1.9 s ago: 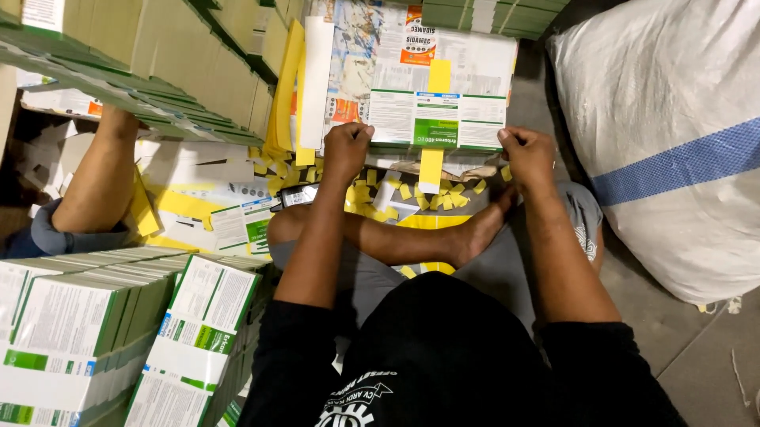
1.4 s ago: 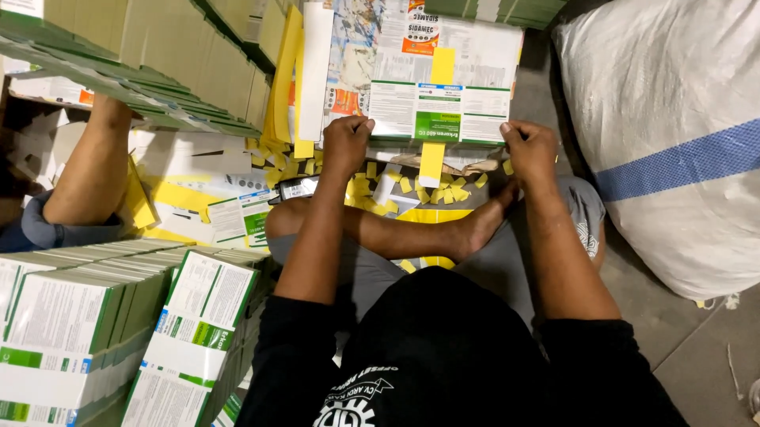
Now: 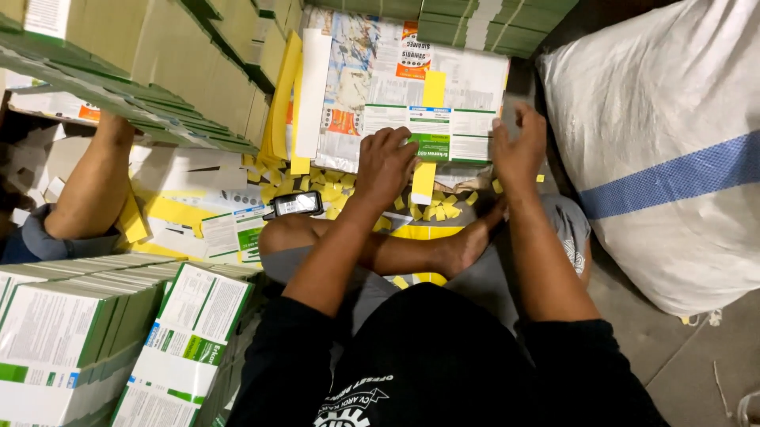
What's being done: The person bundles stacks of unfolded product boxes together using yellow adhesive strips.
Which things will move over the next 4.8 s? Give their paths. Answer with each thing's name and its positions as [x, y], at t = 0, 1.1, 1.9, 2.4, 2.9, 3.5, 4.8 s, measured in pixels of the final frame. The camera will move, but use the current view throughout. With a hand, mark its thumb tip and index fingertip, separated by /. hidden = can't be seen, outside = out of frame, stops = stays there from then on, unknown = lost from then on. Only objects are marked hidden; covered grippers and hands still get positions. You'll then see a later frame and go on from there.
yellow-and-white adhesive strip: [424, 176] [433, 89] [429, 120] [429, 124] [428, 127] [426, 136] hidden
left hand: [417, 161]/[416, 146] [416, 162]/[414, 144] [420, 162]/[415, 147] [420, 161]/[414, 145] [419, 162]/[421, 141] [403, 149]/[417, 142] unknown
right hand: [494, 120]/[508, 106] [438, 83]/[446, 64] [435, 140]/[434, 131] [440, 149]/[434, 140] [432, 173]/[432, 146] [430, 150]/[437, 145] [402, 129]/[410, 94]

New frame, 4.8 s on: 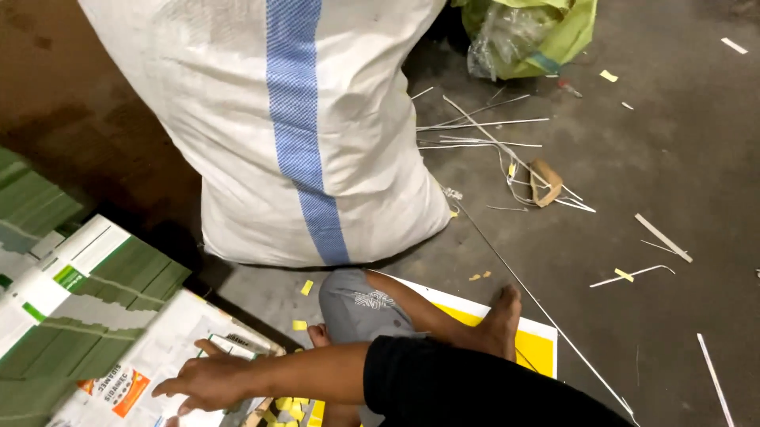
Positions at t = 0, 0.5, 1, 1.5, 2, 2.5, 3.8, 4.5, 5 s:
right hand: [186, 416]/[156, 394] [194, 415]/[163, 374] [196, 368]/[167, 345] [275, 385]/[259, 376] [290, 407]/[274, 398] outside outside/[230, 424] outside/[243, 413] outside/[244, 410]

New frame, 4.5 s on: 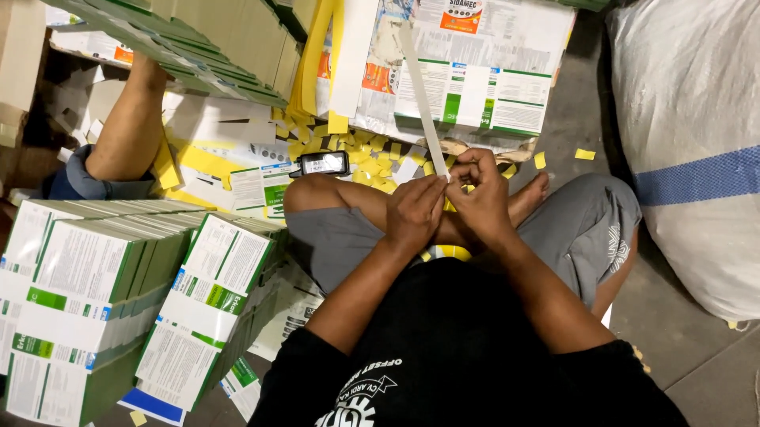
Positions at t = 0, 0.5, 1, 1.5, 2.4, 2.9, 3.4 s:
yellow-and-white adhesive strip: [422, 102] [418, 100] [417, 102] [419, 100] [412, 110] [421, 106] [464, 92]
left hand: [442, 190]/[444, 178] [438, 185]/[436, 176] [436, 185]/[435, 175] [436, 180]/[436, 173] [436, 179]/[437, 175] [429, 163]/[429, 173] [453, 150]/[448, 157]
right hand: [449, 179]/[462, 160] [449, 179]/[461, 159] [445, 177]/[458, 154] [443, 180]/[451, 158] [445, 177]/[446, 171] [489, 161]/[486, 161] [460, 185]/[463, 189]

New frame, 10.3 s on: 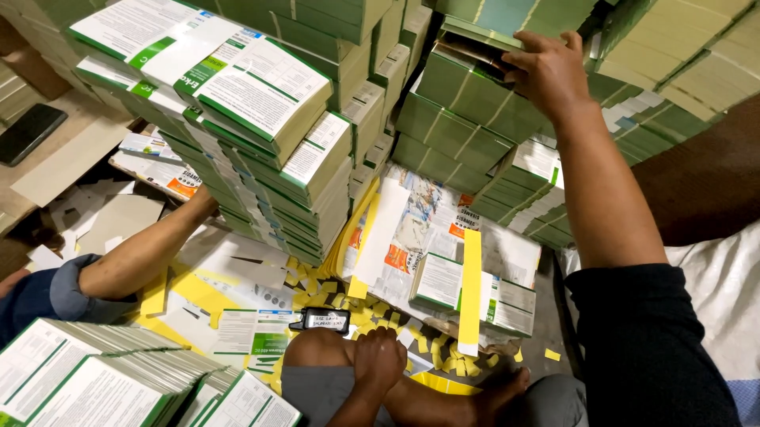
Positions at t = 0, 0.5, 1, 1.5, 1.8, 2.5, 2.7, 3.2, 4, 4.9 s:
stack of flat green-and-white boxes: [495, 39] [494, 38] [522, 45] [493, 378] [490, 392] [619, 367] [628, 377] [587, 355] [507, 295] [508, 294]
left hand: [398, 345]/[391, 343] [398, 345]/[392, 344] [400, 340]/[391, 335] [425, 369]/[441, 358] [448, 389]/[447, 361] [478, 329]/[473, 297] [478, 334]/[477, 303] [482, 335]/[479, 305] [453, 294]/[449, 271] [450, 290]/[442, 259]
right hand: [508, 83]/[508, 64] [536, 55]/[525, 36] [554, 69]/[552, 56] [513, 405]/[502, 386] [565, 386]/[572, 357] outside/[657, 406] outside/[664, 418] [645, 413]/[632, 379] [545, 322]/[554, 300] [552, 318]/[563, 298]

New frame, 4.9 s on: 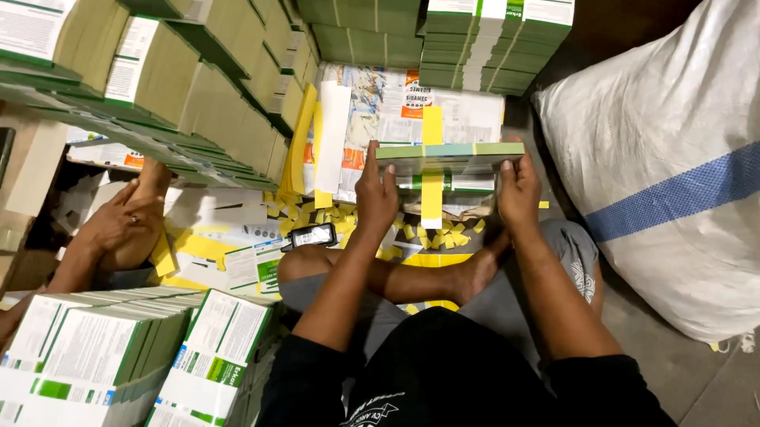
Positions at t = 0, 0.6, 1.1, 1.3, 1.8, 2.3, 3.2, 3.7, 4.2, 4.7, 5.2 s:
yellow-and-white adhesive strip: [432, 174] [432, 174] [432, 174] [432, 174] [432, 174] [432, 174] [432, 174] [432, 174] [431, 123] [426, 142] [425, 144]
stack of flat green-and-white boxes: [449, 154] [447, 158] [444, 155] [439, 158] [434, 162] stops
left hand: [388, 169]/[371, 141] [377, 177]/[372, 154] [377, 164]/[374, 160] [375, 164]/[374, 166] [373, 167]/[370, 166] [377, 166]/[369, 164] [389, 196]/[413, 127] [422, 194]/[423, 163] [419, 190]/[420, 164] [424, 186]/[419, 163] [425, 187]/[421, 156]
right hand: [505, 165]/[514, 141] [504, 172]/[502, 164] [509, 165]/[506, 159] [502, 168]/[499, 168] [496, 171]/[496, 168] [496, 171]/[512, 153] [481, 199]/[453, 129] [480, 198]/[450, 129] [433, 112]/[460, 81] [439, 166]/[433, 155] [442, 179]/[433, 162]

